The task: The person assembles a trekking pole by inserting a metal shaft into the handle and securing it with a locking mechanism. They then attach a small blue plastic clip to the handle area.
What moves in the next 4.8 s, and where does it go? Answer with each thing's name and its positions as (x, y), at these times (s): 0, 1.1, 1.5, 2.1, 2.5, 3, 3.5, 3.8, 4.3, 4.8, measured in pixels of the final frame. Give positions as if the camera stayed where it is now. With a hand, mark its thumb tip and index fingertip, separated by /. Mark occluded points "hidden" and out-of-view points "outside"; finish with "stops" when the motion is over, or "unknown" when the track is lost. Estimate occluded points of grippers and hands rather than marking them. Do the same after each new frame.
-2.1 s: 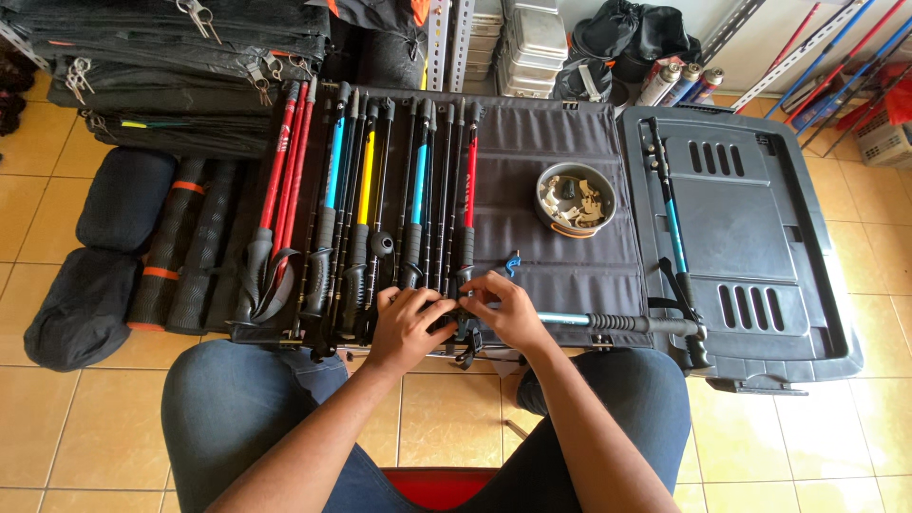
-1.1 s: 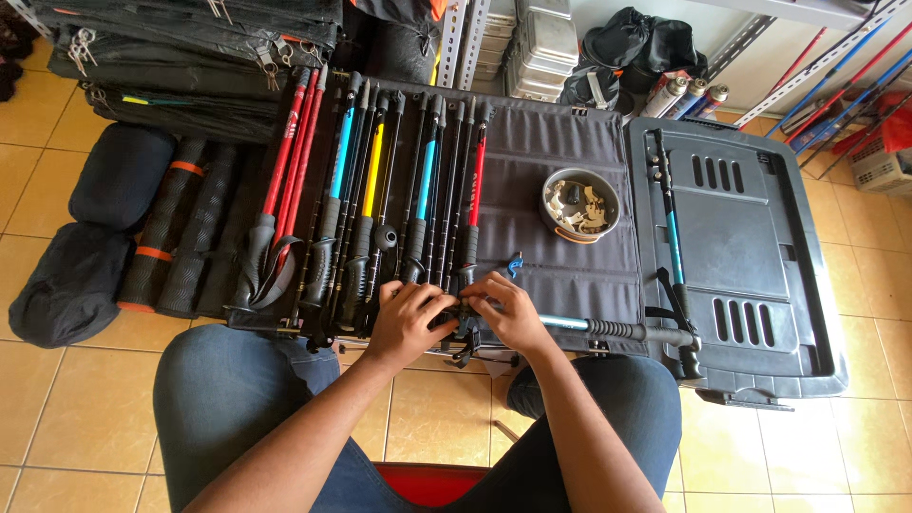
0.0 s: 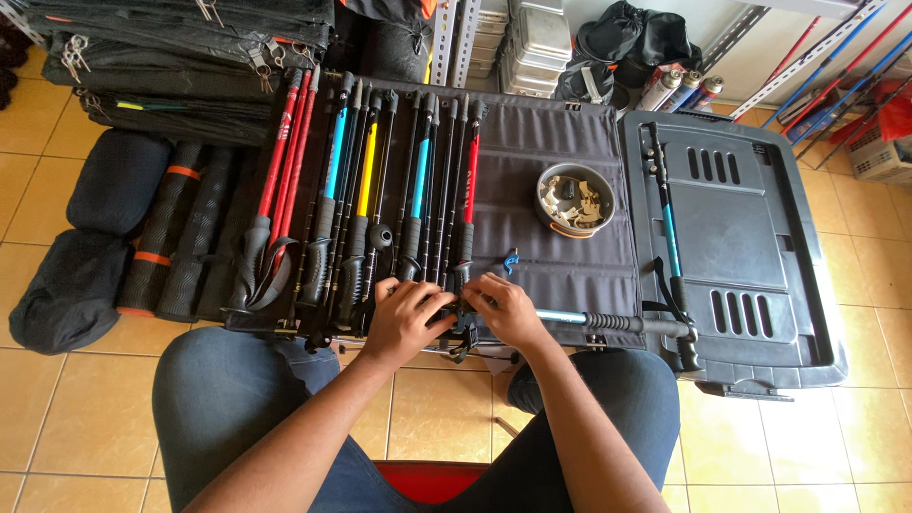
right hand: (468, 291)/(466, 293) (468, 289)/(460, 290) (464, 294)/(465, 294) (475, 310)/(471, 296) (473, 298)/(463, 291) (470, 292)/(464, 292) (466, 293)/(465, 292) stops

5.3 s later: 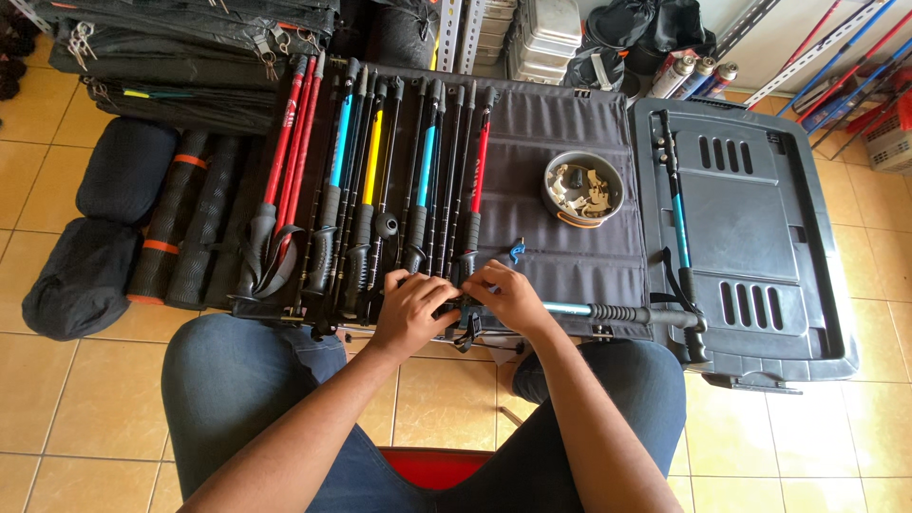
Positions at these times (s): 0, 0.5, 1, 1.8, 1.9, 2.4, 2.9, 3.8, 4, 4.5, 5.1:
right hand: (467, 285)/(468, 286) (467, 282)/(462, 287) (467, 285)/(470, 286) (463, 290)/(462, 278) (461, 289)/(464, 280) (461, 289)/(457, 277) (463, 288)/(464, 281) (467, 282)/(462, 276) (465, 288)/(461, 280) (467, 288)/(469, 289) (486, 306)/(479, 293)

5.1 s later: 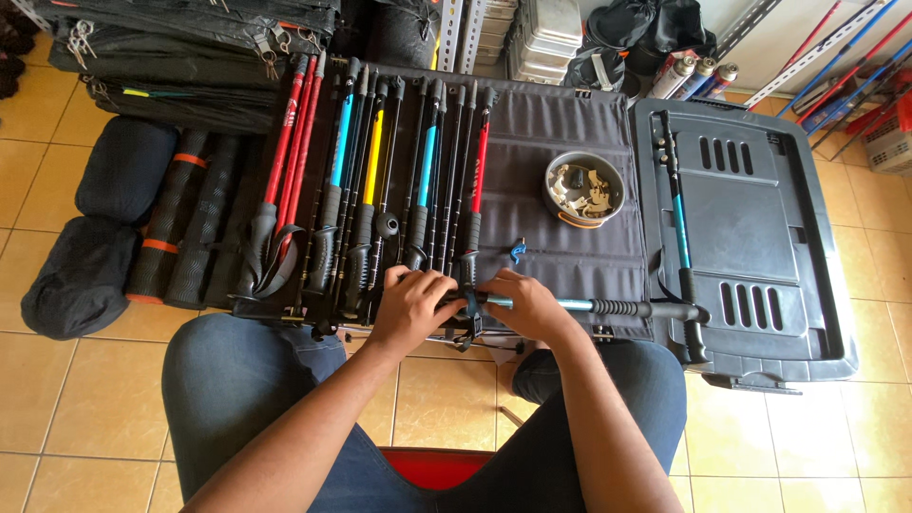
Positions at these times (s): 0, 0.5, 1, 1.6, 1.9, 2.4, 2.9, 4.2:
left hand: (464, 301)/(453, 288) (478, 319)/(460, 276) (468, 319)/(458, 278) (468, 319)/(457, 278) (462, 311)/(459, 276) (468, 308)/(455, 281) (467, 304)/(455, 279) (459, 300)/(457, 281)
right hand: (487, 307)/(480, 293) (485, 298)/(478, 284) (479, 296)/(474, 282) (478, 298)/(474, 284) (479, 297)/(473, 285) (463, 277)/(476, 284) (477, 279)/(477, 281) (479, 299)/(472, 279)

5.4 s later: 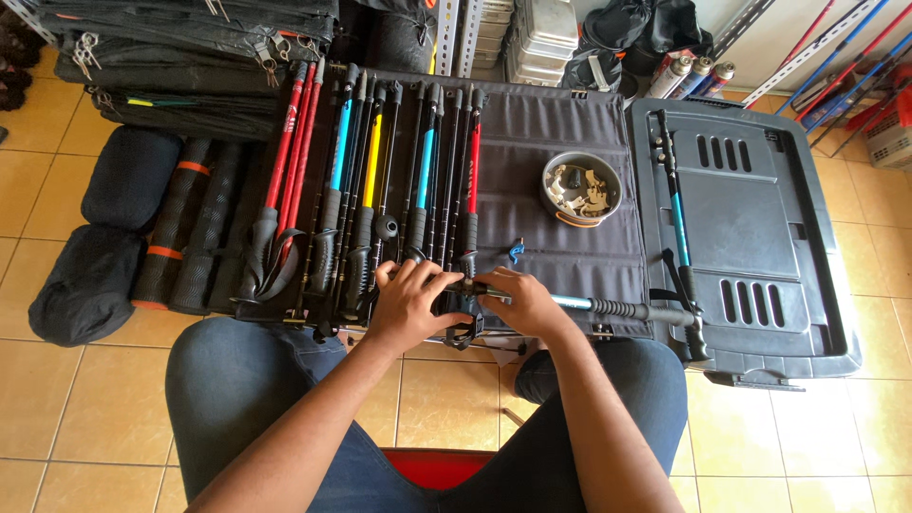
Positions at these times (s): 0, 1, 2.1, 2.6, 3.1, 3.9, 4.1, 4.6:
left hand: (473, 319)/(458, 277) (462, 307)/(457, 278) (465, 302)/(456, 279) (471, 316)/(459, 277) (470, 317)/(459, 280) (459, 298)/(459, 279) (461, 299)/(460, 279) (463, 306)/(460, 277)
right hand: (480, 296)/(473, 279) (476, 289)/(472, 277) (478, 296)/(477, 275) (480, 295)/(474, 281) (481, 298)/(477, 286) (471, 277)/(479, 285) stops

